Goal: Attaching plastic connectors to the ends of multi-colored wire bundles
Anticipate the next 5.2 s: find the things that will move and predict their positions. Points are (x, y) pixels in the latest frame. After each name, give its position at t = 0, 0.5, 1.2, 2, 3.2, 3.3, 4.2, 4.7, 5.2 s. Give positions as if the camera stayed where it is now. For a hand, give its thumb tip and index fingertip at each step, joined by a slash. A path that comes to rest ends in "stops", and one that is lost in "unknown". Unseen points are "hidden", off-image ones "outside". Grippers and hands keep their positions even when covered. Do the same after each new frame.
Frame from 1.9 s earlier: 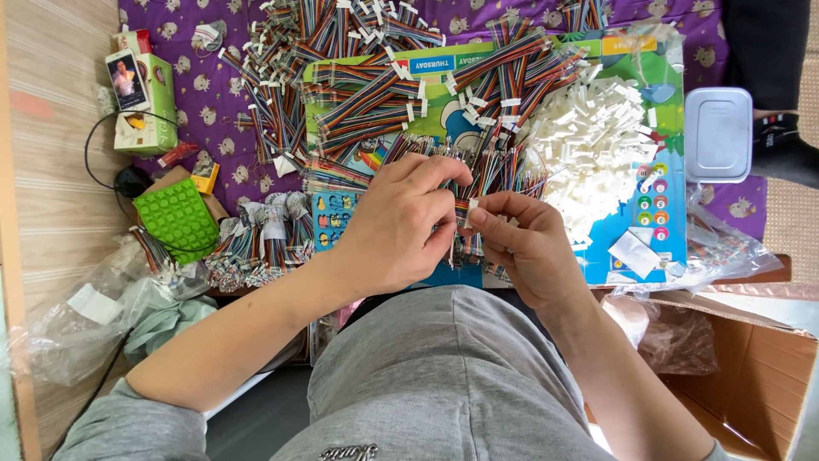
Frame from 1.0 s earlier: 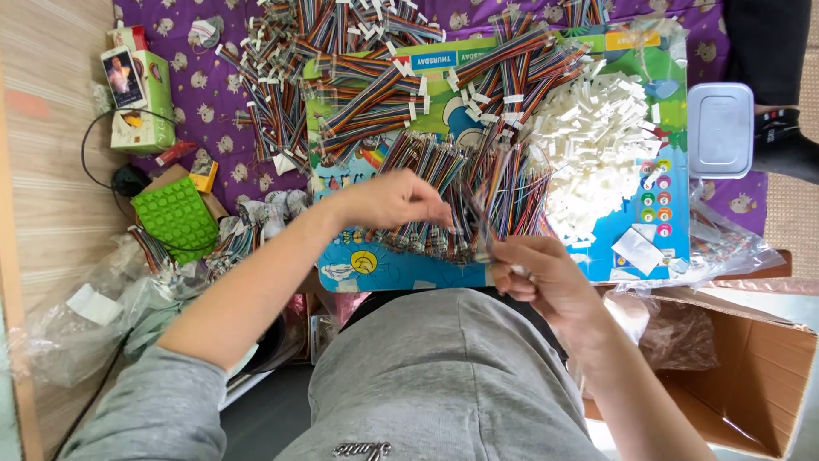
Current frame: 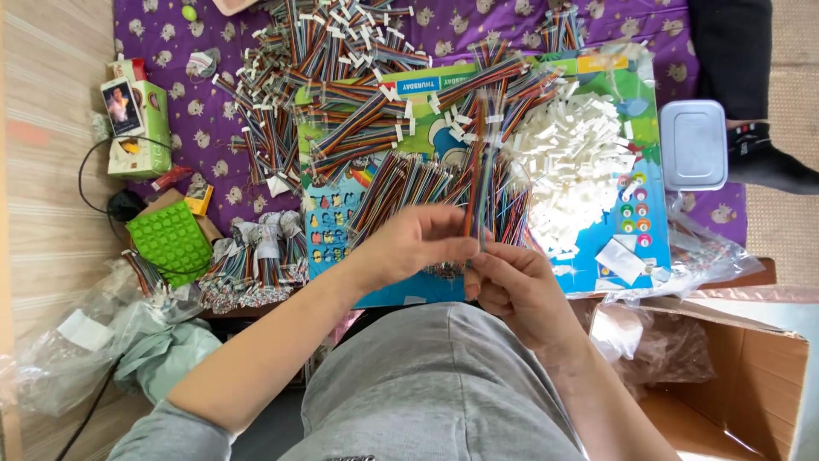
multi-colored wire bundle: (480, 179) (468, 183) (442, 220) (432, 280) (414, 264) (416, 258) (393, 297) (390, 288) (389, 287)
white plastic connector: hidden hidden hidden hidden (502, 228) (501, 218) (460, 259) (474, 266) (469, 271)
left hand: (482, 248)/(489, 243) (481, 234)/(490, 222) (445, 146)/(458, 154) (484, 239)/(482, 254) (467, 220)/(470, 230) (463, 210)/(469, 222) (460, 294)/(463, 298) (452, 287)/(451, 297) (448, 287)/(452, 296)
right hand: (474, 257)/(460, 261) (470, 260)/(466, 270) (463, 293)/(451, 291) (491, 212)/(481, 215) (498, 202)/(476, 181) (504, 224)/(486, 188) (465, 278)/(461, 260) (483, 282)/(475, 260) (478, 282)/(470, 264)

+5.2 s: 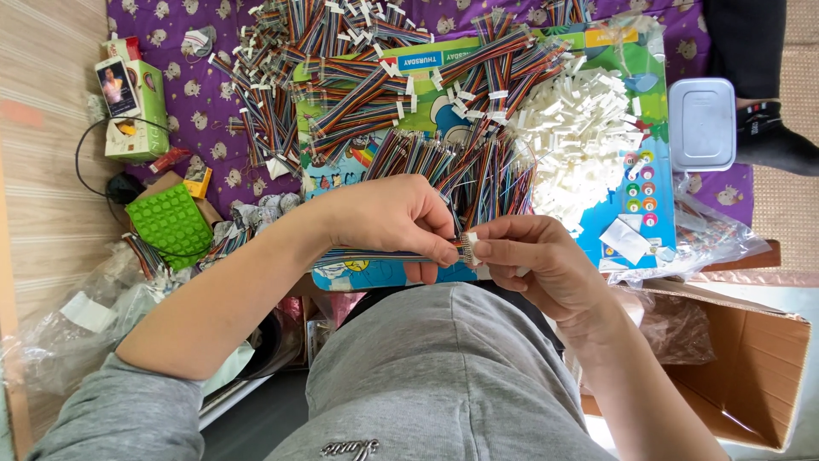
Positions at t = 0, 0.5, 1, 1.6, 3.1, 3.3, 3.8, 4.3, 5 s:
multi-colored wire bundle: (390, 256) (392, 252) (390, 252) (405, 248) (337, 91) stops
multi-colored wire bundle: hidden hidden hidden hidden (460, 205) (464, 212) (470, 178) (459, 177) (440, 170)
white plastic connector: (472, 245) (469, 240) (460, 243) (469, 232) (376, 82) stops
left hand: (450, 259)/(454, 269) (449, 256)/(455, 264) (446, 254)/(448, 268) (456, 238)/(448, 262) (437, 165)/(450, 200) (432, 163)/(452, 198) (467, 229)/(478, 223) (475, 220)/(464, 229) (454, 161)/(468, 166)
right hand: (481, 256)/(473, 237) (473, 250)/(469, 237) (460, 255)/(458, 241) (466, 242)/(465, 232) (472, 219)/(480, 245) (478, 236)/(478, 248) (461, 246)/(451, 242) (459, 233)/(454, 236) (458, 241)/(461, 251)

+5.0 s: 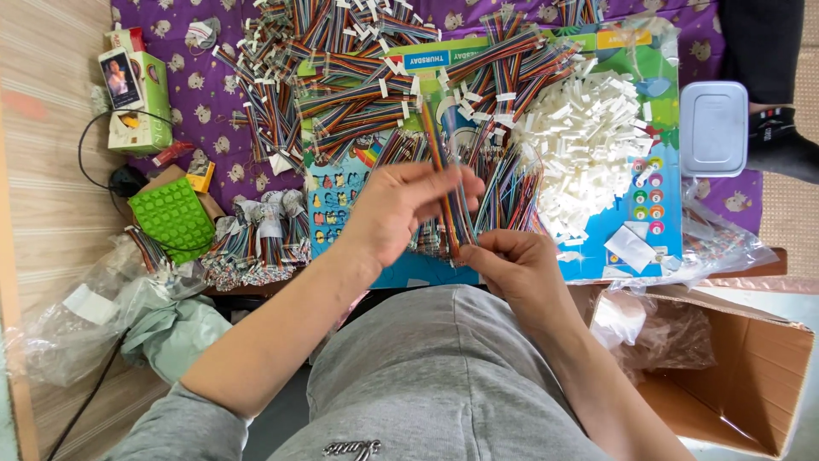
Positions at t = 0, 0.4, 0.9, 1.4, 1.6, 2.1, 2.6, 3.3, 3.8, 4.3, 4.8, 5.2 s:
multi-colored wire bundle: (445, 179) (456, 163) (438, 199) (437, 258) (439, 263) (446, 228) (443, 224) (445, 209) (447, 215) (446, 222) (442, 221) (456, 229)
left hand: (459, 172)/(474, 177) (482, 189)/(482, 200) (448, 127)/(461, 132) (485, 223)/(485, 225) (492, 226)/(493, 230) (480, 176)/(484, 180) (477, 166)/(484, 166) (467, 152)/(477, 147) (473, 162)/(483, 160) (480, 175)/(491, 171) (476, 175)/(484, 170) (496, 182)/(502, 178)
right hand: (461, 251)/(465, 260) (470, 244)/(472, 254) (467, 274)/(453, 261) (493, 173)/(478, 188) (500, 174)/(484, 192) (471, 223)/(467, 225) (454, 233)/(449, 228) (463, 216)/(462, 216) (461, 221)/(463, 221) (460, 216)/(464, 218) (515, 164)/(502, 164) (512, 157)/(500, 152)

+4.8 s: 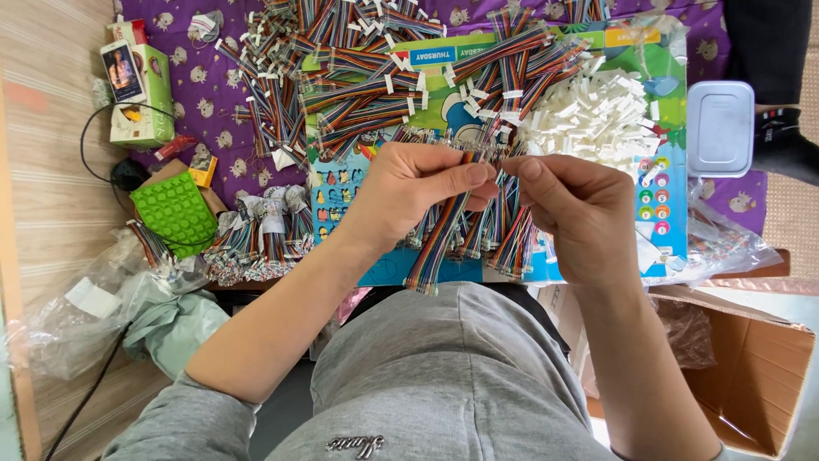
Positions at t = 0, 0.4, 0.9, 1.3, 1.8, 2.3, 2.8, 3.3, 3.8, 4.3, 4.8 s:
multi-colored wire bundle: (449, 220) (463, 228) (460, 234) (454, 242) (437, 254) (445, 259) (437, 240) (441, 266) (444, 287) (429, 295) (430, 290)
white plastic connector: hidden hidden hidden hidden hidden hidden (523, 208) (508, 232) (494, 255) (506, 276) (509, 279)
white plastic connector: hidden hidden hidden hidden hidden hidden (523, 225) (528, 252) (532, 278) (536, 303) (537, 307)
left hand: (485, 174)/(493, 169) (505, 181)/(511, 177) (501, 193)/(504, 191) (496, 193)/(499, 191) (480, 215)/(482, 214) (498, 222)/(496, 232) (493, 201)/(497, 215) (502, 263)/(500, 274) (500, 289)/(500, 294) (493, 306)/(492, 307) (497, 300)/(496, 302)
right hand: (525, 163)/(511, 163) (521, 157)/(509, 151) (530, 150)/(498, 167) (497, 151)/(493, 178) (483, 167)/(476, 196) (473, 174)/(473, 193) (540, 182)/(516, 150) (514, 236)/(505, 221) (497, 257)/(488, 240) (517, 283)/(503, 262) (522, 288)/(509, 265)

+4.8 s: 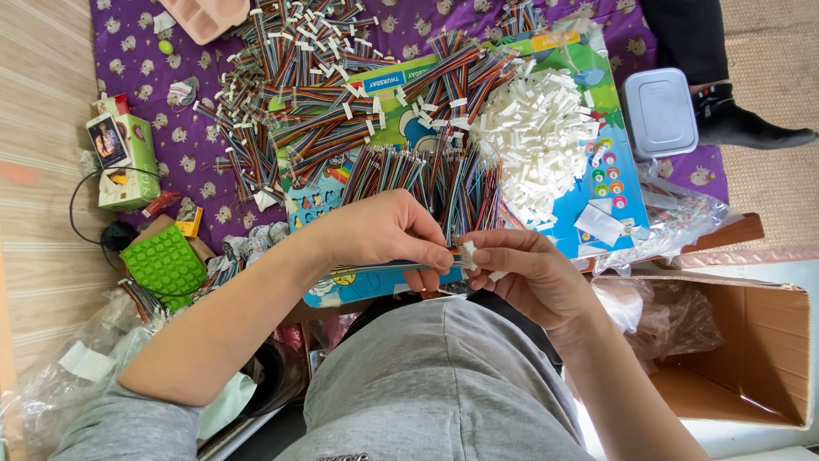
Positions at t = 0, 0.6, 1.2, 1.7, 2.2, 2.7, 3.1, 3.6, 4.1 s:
multi-colored wire bundle: (389, 266) (386, 265) (385, 269) (390, 252) (339, 134) hidden hidden hidden hidden
multi-colored wire bundle: hidden hidden hidden hidden hidden (459, 209) (444, 180) (441, 175) (426, 197)
white plastic connector: (468, 254) (461, 250) (453, 254) (454, 238) (384, 126) hidden hidden hidden hidden
left hand: (450, 265)/(452, 270) (443, 262)/(448, 270) (441, 267)/(446, 281) (438, 246)/(439, 266) (373, 144)/(378, 151) (452, 238)/(443, 232) (454, 240)/(458, 225) (460, 212)/(462, 210) (418, 128)/(432, 125)
right hand: (481, 260)/(467, 241) (469, 259)/(461, 240) (448, 262)/(448, 252) (452, 246)/(453, 237) (487, 205)/(478, 203) (463, 230)/(449, 250) (461, 234)/(446, 228) (441, 237)/(446, 241) (455, 272)/(452, 269)

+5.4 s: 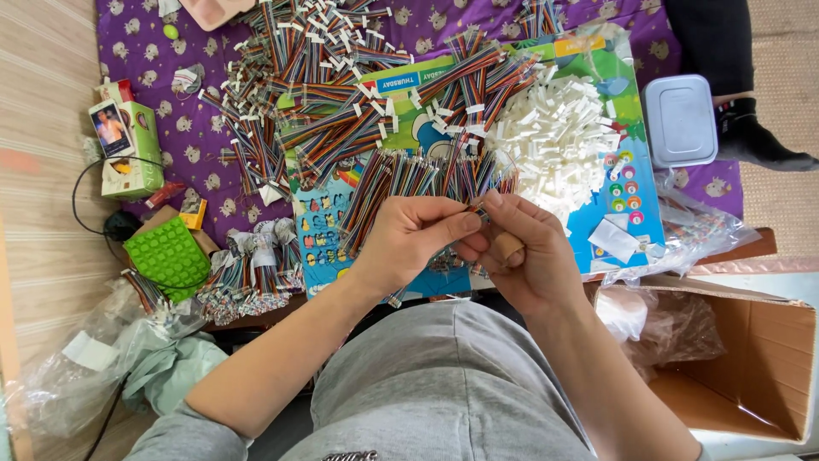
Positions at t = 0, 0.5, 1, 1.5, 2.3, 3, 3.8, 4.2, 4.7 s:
multi-colored wire bundle: (433, 254) (417, 258) (411, 281) (399, 280) (399, 273) (394, 274) (404, 264) (404, 258) (402, 237)
white plastic connector: hidden (501, 227) (476, 279) (485, 256) (485, 259) (478, 259) (475, 254) (468, 242) (457, 218)
left hand: (476, 220)/(484, 225) (465, 219)/(473, 224) (473, 268)/(475, 270) (469, 279)/(466, 282) (465, 278)/(466, 283) (464, 275)/(469, 279) (458, 266)/(464, 284) (459, 249)/(452, 271) (447, 224)/(438, 246)
right hand: (487, 193)/(478, 214) (501, 230)/(487, 178) (477, 266)/(467, 234) (495, 265)/(483, 245) (496, 266)/(483, 244) (488, 267)/(477, 246) (474, 261)/(475, 246) (467, 251)/(466, 238) (458, 227)/(459, 218)

